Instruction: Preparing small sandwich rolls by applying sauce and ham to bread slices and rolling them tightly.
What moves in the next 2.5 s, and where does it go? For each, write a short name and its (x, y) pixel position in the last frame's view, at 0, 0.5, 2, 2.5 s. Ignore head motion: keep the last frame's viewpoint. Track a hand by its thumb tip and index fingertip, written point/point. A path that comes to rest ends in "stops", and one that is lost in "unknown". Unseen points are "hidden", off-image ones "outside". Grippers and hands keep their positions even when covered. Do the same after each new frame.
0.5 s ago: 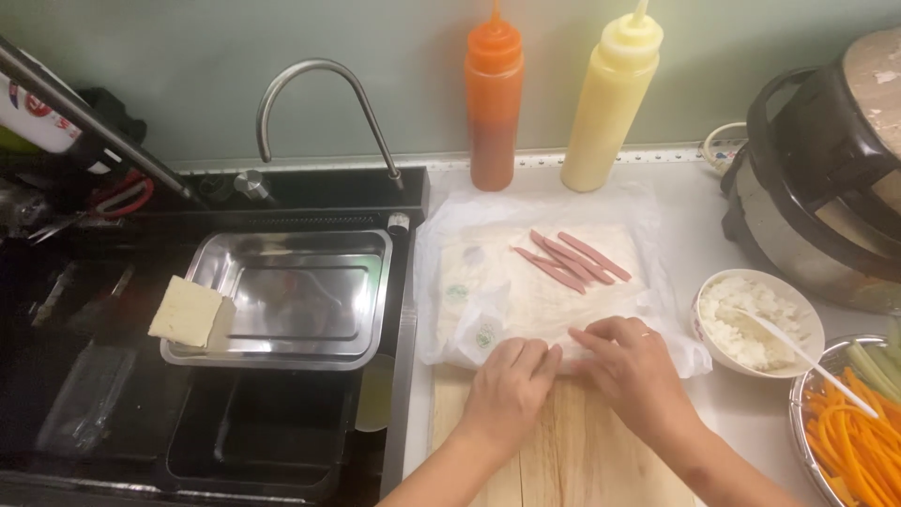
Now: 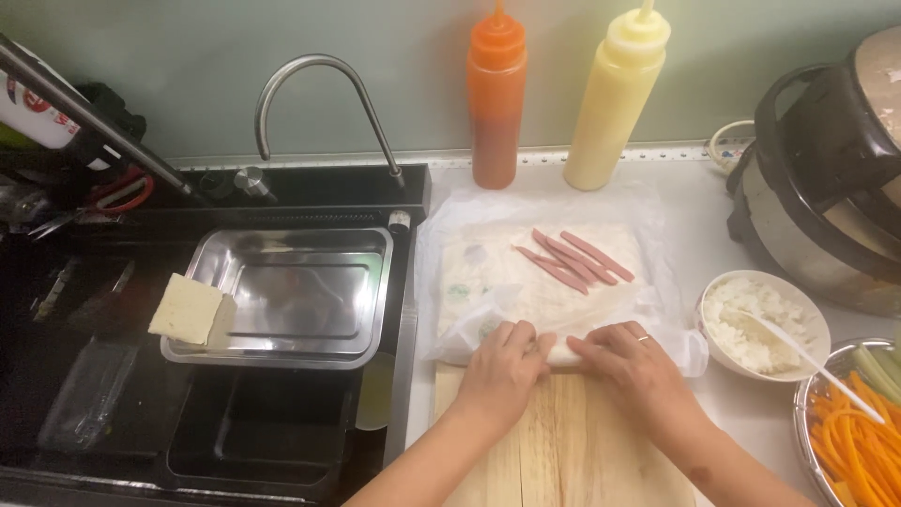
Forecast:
white plastic wrapping sheet: (546, 279) (548, 277) (546, 299) (555, 354)
rolled white bread slice: (560, 352) (563, 348) hidden (570, 371)
left hand: (544, 369)/(552, 340) (536, 363)/(555, 330) (437, 352)/(455, 339) (563, 382)/(564, 348)
right hand: (606, 376)/(570, 342) (614, 375)/(571, 336) (680, 337)/(680, 325) (623, 437)/(627, 433)

